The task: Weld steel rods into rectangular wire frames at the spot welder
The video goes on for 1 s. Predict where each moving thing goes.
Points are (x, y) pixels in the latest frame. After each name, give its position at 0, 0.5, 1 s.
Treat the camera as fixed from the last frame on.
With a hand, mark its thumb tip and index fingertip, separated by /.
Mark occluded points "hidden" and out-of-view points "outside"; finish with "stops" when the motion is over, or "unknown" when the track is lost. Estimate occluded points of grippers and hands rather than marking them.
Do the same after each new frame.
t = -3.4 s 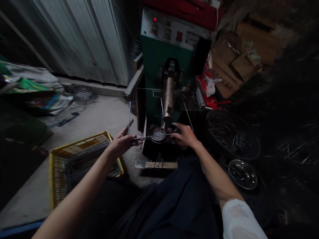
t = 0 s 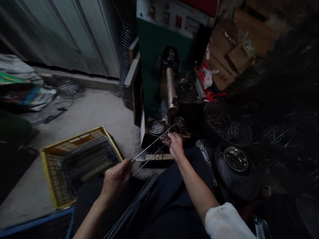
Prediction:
bent steel wire frame: (152, 149) (150, 142) (149, 142)
small bunch of short steel rods: (170, 135) (169, 132) (169, 128)
left hand: (133, 164)/(132, 169) (130, 162)/(132, 159) (133, 156)/(133, 155)
right hand: (167, 133)/(169, 135) (166, 130)/(167, 132) (167, 127)/(168, 128)

